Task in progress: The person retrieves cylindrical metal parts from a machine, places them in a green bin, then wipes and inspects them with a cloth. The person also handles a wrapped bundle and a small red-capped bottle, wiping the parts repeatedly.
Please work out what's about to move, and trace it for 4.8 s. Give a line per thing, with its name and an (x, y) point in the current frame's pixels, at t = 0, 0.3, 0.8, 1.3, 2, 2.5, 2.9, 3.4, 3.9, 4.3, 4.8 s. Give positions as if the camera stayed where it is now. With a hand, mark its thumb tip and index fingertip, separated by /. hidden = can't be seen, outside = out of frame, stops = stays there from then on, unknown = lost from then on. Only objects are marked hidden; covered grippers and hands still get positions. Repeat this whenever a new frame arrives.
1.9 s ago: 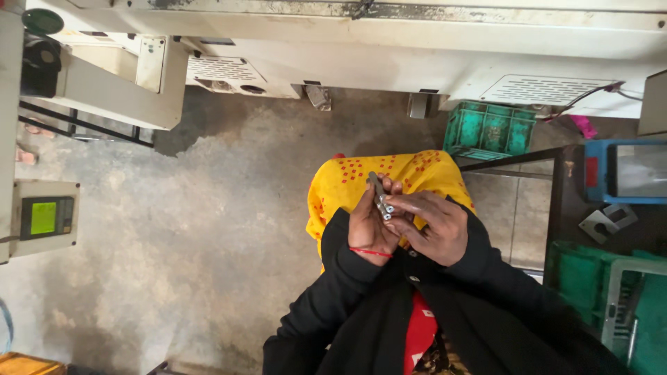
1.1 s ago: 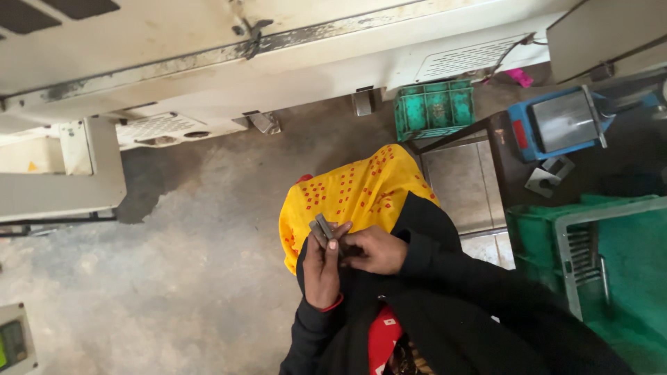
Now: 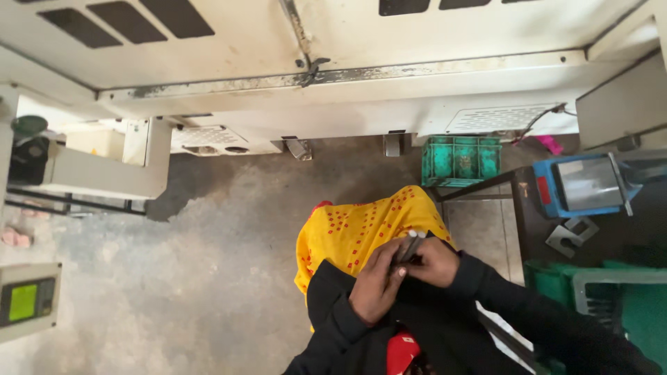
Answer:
pair of cylindrical metal rods: (410, 248) (419, 242) (385, 235) (405, 242) (363, 216) (392, 236) (375, 232) (385, 227) (370, 225) (363, 225) (373, 229)
left hand: (403, 270)/(400, 239) (411, 254)/(414, 231) (382, 228)/(392, 221) (396, 233)/(404, 221) (348, 212)/(357, 202) (385, 228)/(400, 222) (371, 228)/(376, 217) (375, 221)/(387, 214) (359, 221)/(372, 215) (366, 225)/(366, 211) (379, 232)/(376, 211)
right hand: (403, 270)/(399, 263) (416, 262)/(409, 253) (422, 235)/(420, 228) (411, 245)/(412, 235) (418, 240)/(409, 219) (424, 243)/(411, 222) (415, 251)/(403, 234) (420, 257)/(416, 222) (418, 248)/(412, 223) (418, 248)/(410, 229) (418, 247)/(416, 234)

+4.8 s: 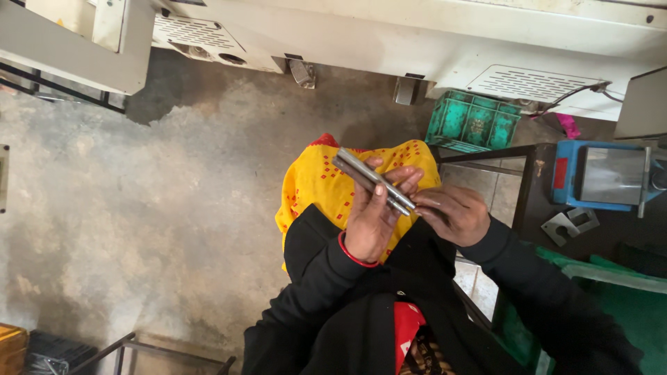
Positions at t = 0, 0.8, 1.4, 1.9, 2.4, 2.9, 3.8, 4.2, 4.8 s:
pair of cylindrical metal rods: (373, 181) (416, 212) (419, 218) (425, 214) (423, 224) (402, 202) (430, 204) (424, 207) (422, 207)
left hand: (380, 187)/(381, 163) (415, 210)/(437, 205) (417, 213)/(441, 210) (426, 221)/(441, 212) (405, 202)/(421, 191) (388, 186)/(411, 172) (436, 216)/(440, 205) (432, 214)/(437, 205) (427, 210)/(434, 200)
right hand: (416, 210)/(418, 197) (441, 195)/(418, 178) (432, 195)/(413, 187) (425, 198)/(407, 205) (415, 218)/(408, 204) (410, 222)/(391, 216) (417, 212)/(414, 198) (420, 204)/(418, 190) (418, 203)/(415, 188)

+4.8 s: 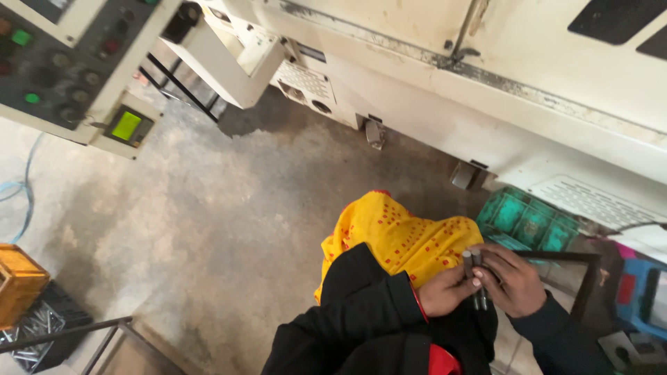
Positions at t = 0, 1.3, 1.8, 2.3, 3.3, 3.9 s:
pair of cylindrical metal rods: (475, 277) (460, 245) stops
left hand: (478, 283)/(486, 276) (469, 242)/(477, 243) (466, 239)/(474, 242) (468, 236)/(478, 238) stops
right hand: (475, 269)/(475, 254) (466, 256)/(460, 230) (460, 260)/(459, 228) (461, 257)/(454, 228) (461, 253)/(454, 227) (460, 269)/(461, 230)

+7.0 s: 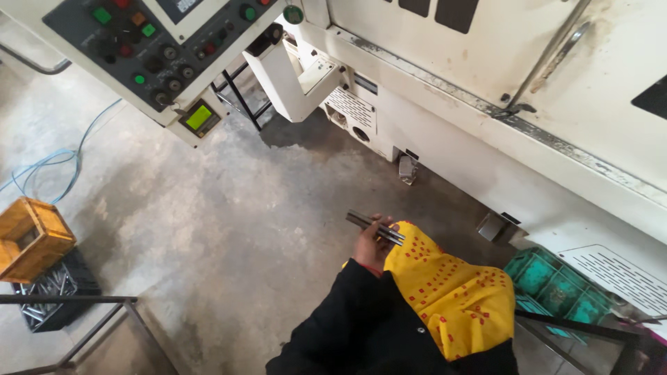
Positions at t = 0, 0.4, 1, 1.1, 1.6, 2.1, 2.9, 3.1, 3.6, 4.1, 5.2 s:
pair of cylindrical metal rods: (375, 228) (347, 245) (305, 256) (316, 253) (320, 259) (302, 238) (429, 272) (418, 262) (431, 260) (471, 276) (470, 273)
cloth-wrapped bottle with red cap: hidden (574, 145) (380, 207) (384, 205) (379, 215) (379, 260) (369, 331) (369, 331) (357, 323) (370, 301) (225, 304)
left hand: (375, 223)/(378, 217) (348, 239)/(351, 236) (303, 247)/(312, 247) (313, 246)/(319, 246) (322, 255)/(325, 253) (312, 246)/(314, 240) (415, 278)/(427, 266) (408, 260)/(414, 247) (332, 338)/(360, 283) (354, 321)/(352, 262) (244, 289)/(220, 312)

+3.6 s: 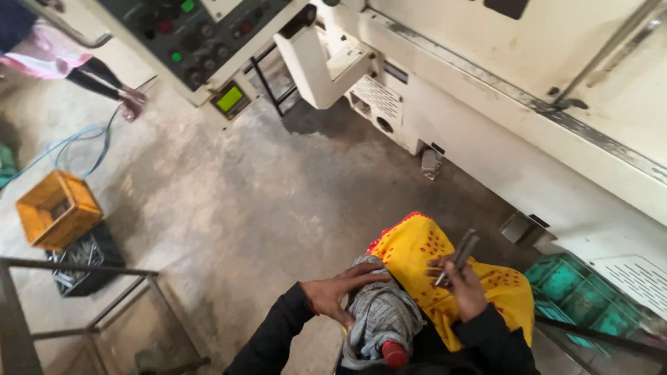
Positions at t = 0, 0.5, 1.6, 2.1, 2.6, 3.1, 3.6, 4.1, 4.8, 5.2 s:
pair of cylindrical metal rods: (457, 258) (497, 277) (496, 274) (496, 273) (495, 273) (496, 270) (455, 282) (449, 274) stops
cloth-wrapped bottle with red cap: (379, 317) (393, 295) (244, 287) (252, 282) (171, 372) hidden hidden hidden hidden hidden
left hand: (355, 330)/(385, 276) (376, 314)/(377, 255) (264, 273)/(239, 294) (273, 272)/(251, 296) (263, 284)/(253, 300) (369, 231)/(369, 224) (467, 267)/(475, 274) (454, 266)/(461, 269) stops
right hand: (451, 264)/(442, 265) (492, 263)/(482, 265) (492, 258)/(480, 260) (491, 260)/(482, 262) (489, 257)/(480, 261) (489, 260)/(481, 260) (451, 277)/(444, 278) (446, 278)/(438, 280) stops

